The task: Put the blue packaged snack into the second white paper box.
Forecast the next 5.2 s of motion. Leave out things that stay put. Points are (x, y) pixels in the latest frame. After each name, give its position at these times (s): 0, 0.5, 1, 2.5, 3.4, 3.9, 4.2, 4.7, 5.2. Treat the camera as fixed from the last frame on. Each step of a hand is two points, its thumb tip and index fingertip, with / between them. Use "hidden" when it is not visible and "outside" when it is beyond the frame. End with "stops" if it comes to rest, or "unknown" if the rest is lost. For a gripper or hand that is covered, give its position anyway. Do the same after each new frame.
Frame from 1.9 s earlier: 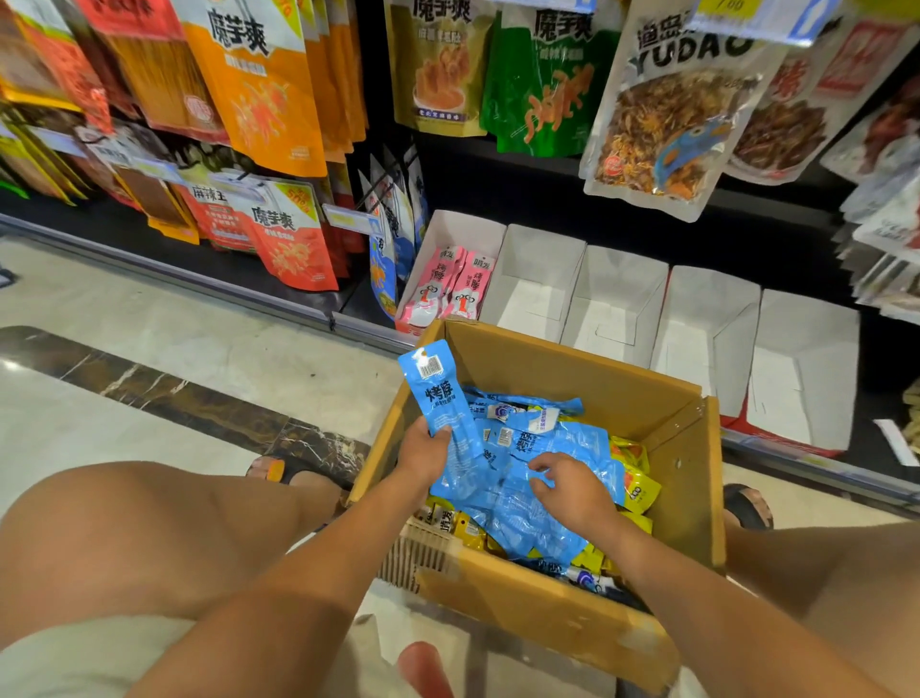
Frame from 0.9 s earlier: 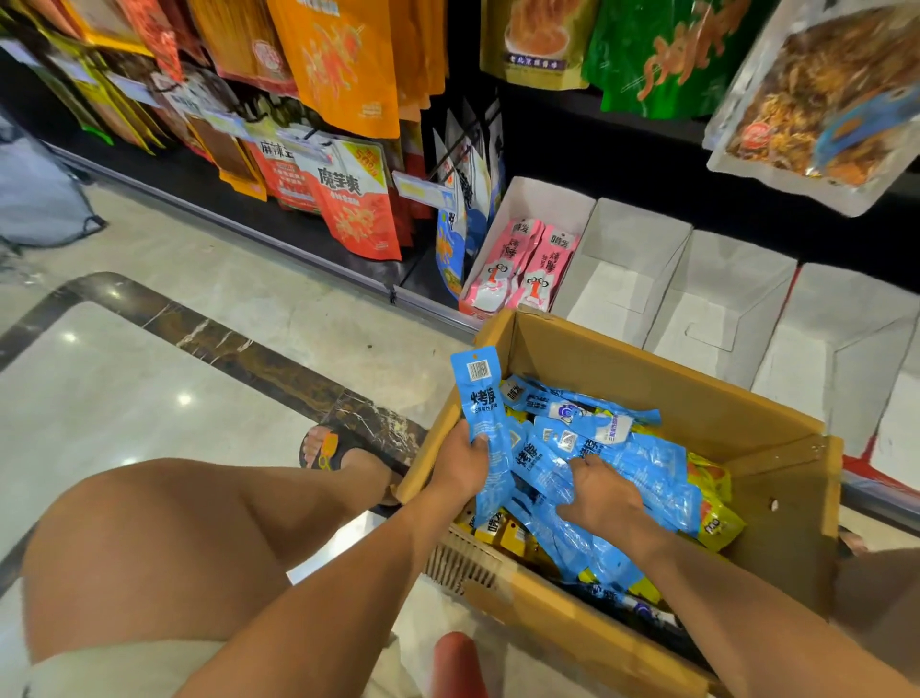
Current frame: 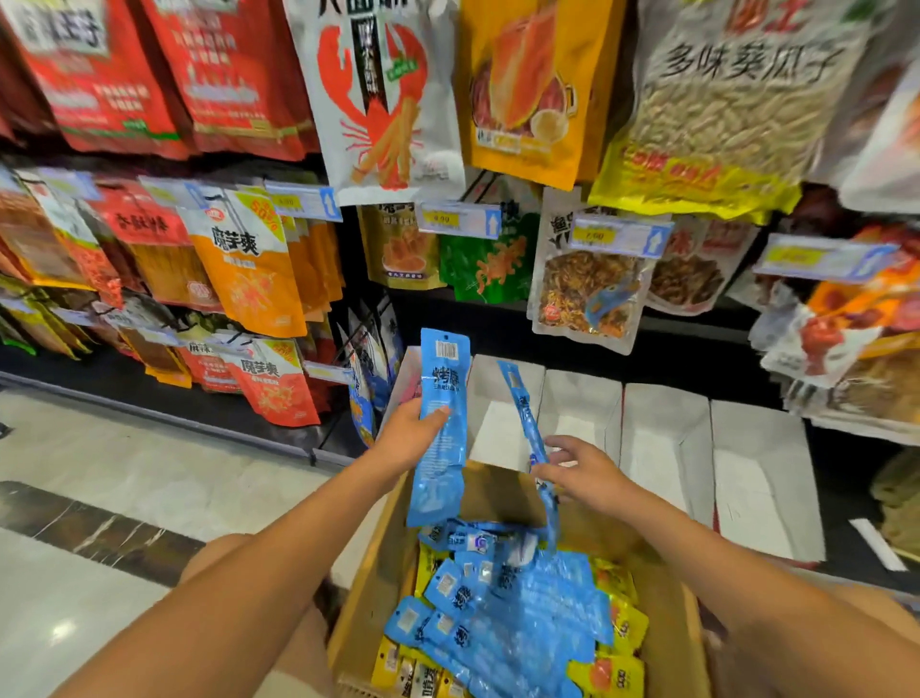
blue snack packet: (441, 427) (437, 394) (409, 384) (405, 387) (451, 406) (502, 422) (499, 433) (510, 433) (510, 433)
blue snack packet: (530, 439) (539, 425) (498, 411) (477, 429) stops
left hand: (445, 405)/(454, 403) (457, 373)/(455, 367) (420, 366)/(416, 362) (409, 376)/(407, 370) (430, 395)/(434, 390) (450, 468)/(444, 452) (451, 466)/(439, 443) stops
right hand: (533, 465)/(541, 443) (543, 430)/(532, 432) (504, 421)/(497, 416) (465, 407)/(452, 399) (467, 407)/(463, 408) (509, 432)/(511, 429) (505, 463)/(495, 445) (485, 468)/(504, 451) (493, 458)/(503, 446)

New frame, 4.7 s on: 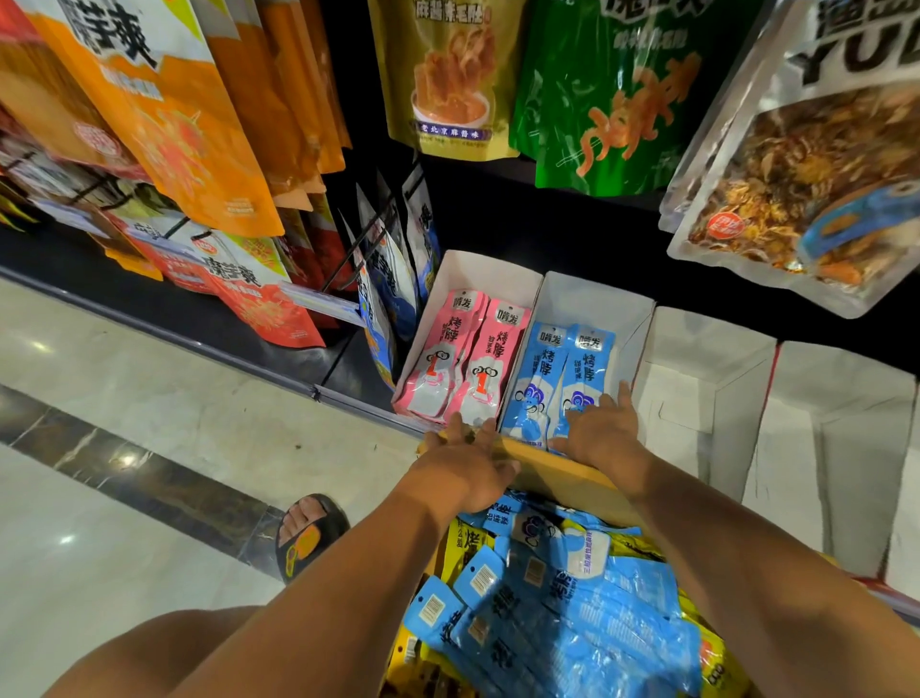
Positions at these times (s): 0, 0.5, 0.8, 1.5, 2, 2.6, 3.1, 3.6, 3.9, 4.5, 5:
blue snack packet: hidden hidden (536, 624) (536, 624) (530, 621) (547, 616) (496, 615) (429, 579) (429, 576) (435, 592) (448, 538)
left hand: (514, 463)/(491, 415) (508, 462)/(490, 416) (495, 483)/(489, 431) (409, 654)/(404, 573) (412, 652)/(380, 574) (421, 627)/(400, 555) (493, 632)/(501, 616) (427, 603)/(432, 583) (426, 603)/(431, 581) (435, 616)/(438, 595) (458, 551)/(468, 528)
right hand: (547, 441)/(571, 413) (562, 433)/(574, 410) (588, 444)/(596, 416) (573, 685)/(565, 629) (561, 671)/(563, 609) (572, 639)/(585, 653) (520, 641)/(524, 642) outside/(576, 655) outside/(574, 669) (591, 684)/outside (660, 569)/(677, 595)

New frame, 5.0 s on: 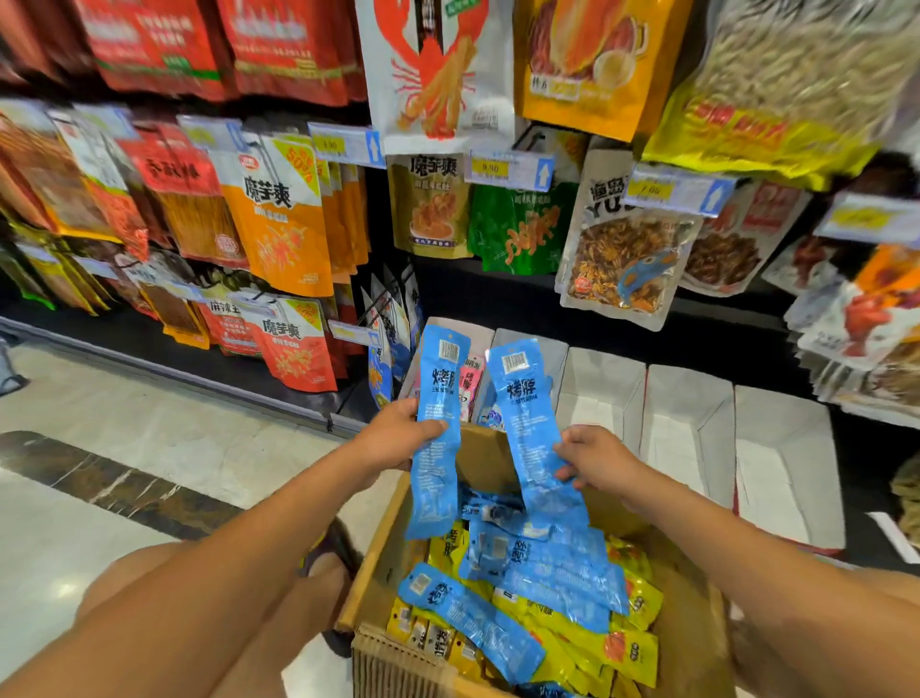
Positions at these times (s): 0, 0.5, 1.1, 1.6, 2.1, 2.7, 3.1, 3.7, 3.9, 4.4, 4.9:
blue snack packet: (437, 429) (490, 395) (496, 399) (486, 392) (469, 385) (461, 370) (449, 351) (443, 356) stops
blue snack packet: (536, 432) (559, 374) (574, 360) (570, 371) (571, 377) (552, 385) (531, 363) (494, 392) stops
left hand: (443, 417)/(448, 413) (494, 386)/(506, 372) (505, 378)/(509, 374) (497, 380)/(500, 373) (484, 332)/(499, 369) (458, 356)/(464, 335) (441, 353)/(455, 336) (430, 353)/(444, 341) stops
right hand: (554, 443)/(562, 451) (554, 412)/(561, 414) (557, 375)/(556, 396) (559, 392)/(554, 384) (559, 398)/(558, 387) (551, 415)/(558, 403) (531, 386)/(541, 381) (501, 413)/(507, 408) (503, 421)/(502, 408) (497, 432)/(506, 417) (490, 428)/(491, 412)

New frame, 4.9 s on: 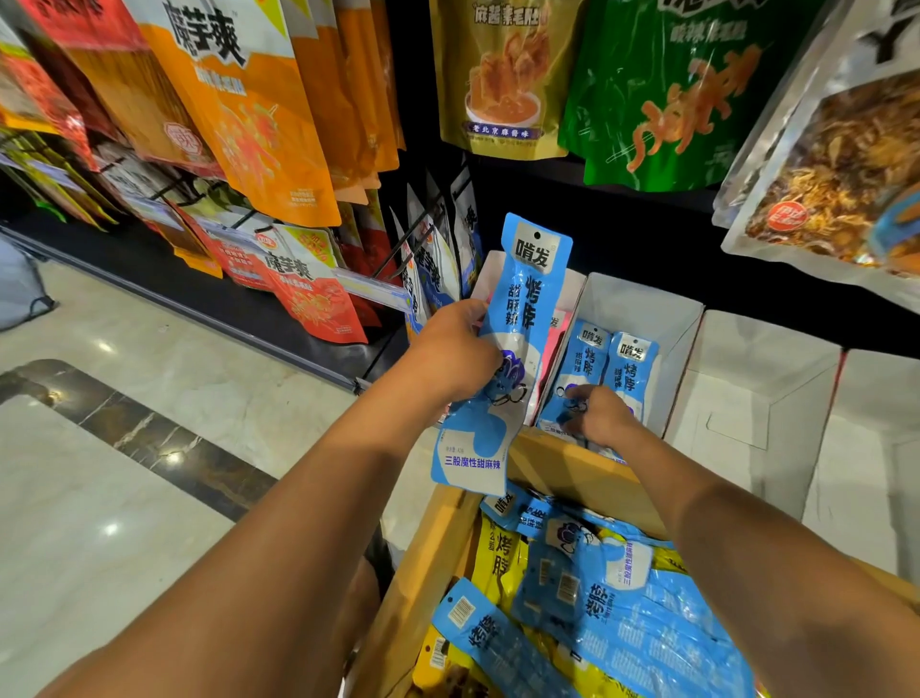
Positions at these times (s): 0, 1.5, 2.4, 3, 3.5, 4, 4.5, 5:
blue snack packet: (503, 354) (623, 387) (621, 393) stops
blue snack packet: (499, 645) (499, 645) (499, 645) (499, 645) (499, 645) (520, 669) (523, 669) (506, 654)
left hand: (488, 352)/(508, 327) (495, 485)/(484, 415) (498, 479)/(487, 414) (466, 681)/(463, 579) outside/(439, 639) (434, 697)/(438, 631) outside/(437, 630) outside/(408, 605)
right hand: (568, 424)/(570, 397) (595, 382)/(626, 360) (599, 403)/(625, 380) (629, 563)/(638, 501) outside/(572, 670) outside/(561, 691) outside/(568, 664) outside/(549, 674)

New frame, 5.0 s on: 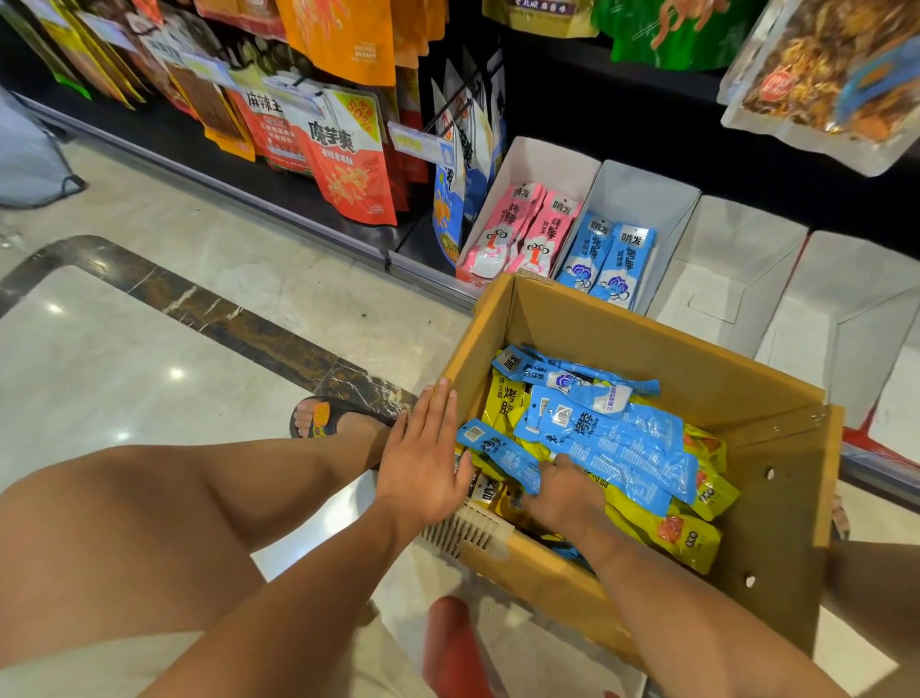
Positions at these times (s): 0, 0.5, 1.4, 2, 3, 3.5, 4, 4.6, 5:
blue snack packet: (510, 461) (547, 442) (545, 413) (518, 410) (529, 346) (614, 282) (616, 259) (584, 215) (546, 203)
blue snack packet: (568, 553) (568, 553) (568, 553) (642, 593) (701, 486) (794, 299) (718, 240) (680, 168) (643, 210)
left hand: (465, 450)/(447, 391) (471, 449)/(457, 392) (541, 429)/(543, 417) (512, 431)/(518, 415) (526, 362)/(534, 334) (635, 274)/(640, 269) (657, 262)/(658, 244) (593, 187)/(605, 180) (551, 171)/(551, 174)
right hand: (524, 491)/(543, 468) (595, 478)/(583, 483) (572, 459)/(566, 450) (594, 542)/(588, 536) (683, 394)/(673, 398) (804, 231)/(783, 231) (709, 241)/(703, 245) (671, 221)/(667, 225) (647, 242)/(650, 248)

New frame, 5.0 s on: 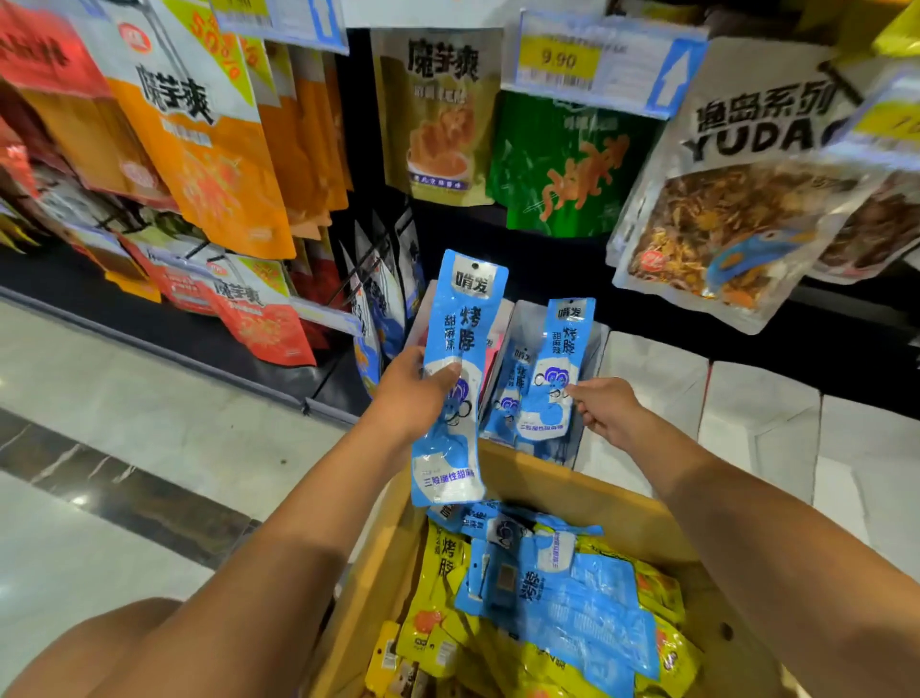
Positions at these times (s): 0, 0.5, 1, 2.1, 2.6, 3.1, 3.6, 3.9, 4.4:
blue snack packet: (456, 379) (441, 372) (435, 375) (507, 388) (551, 388) (550, 404) stops
blue snack packet: (555, 370) (512, 386) (509, 391) hidden (510, 391) stops
left hand: (455, 356)/(455, 354) (441, 350)/(437, 360) (437, 355)/(431, 364) (491, 378)/(494, 371) (469, 478)/(448, 422) (472, 487)/(451, 422) (466, 479)/(449, 426) (472, 537)/(470, 473) (418, 639)/(418, 555)
right hand: (566, 390)/(570, 393) (524, 409)/(524, 408) (517, 403)/(522, 399) (525, 396)/(530, 390) (566, 405)/(564, 398) (541, 420)/(555, 413) (546, 424)/(559, 402) (577, 474)/(579, 434) (587, 624)/(582, 581)

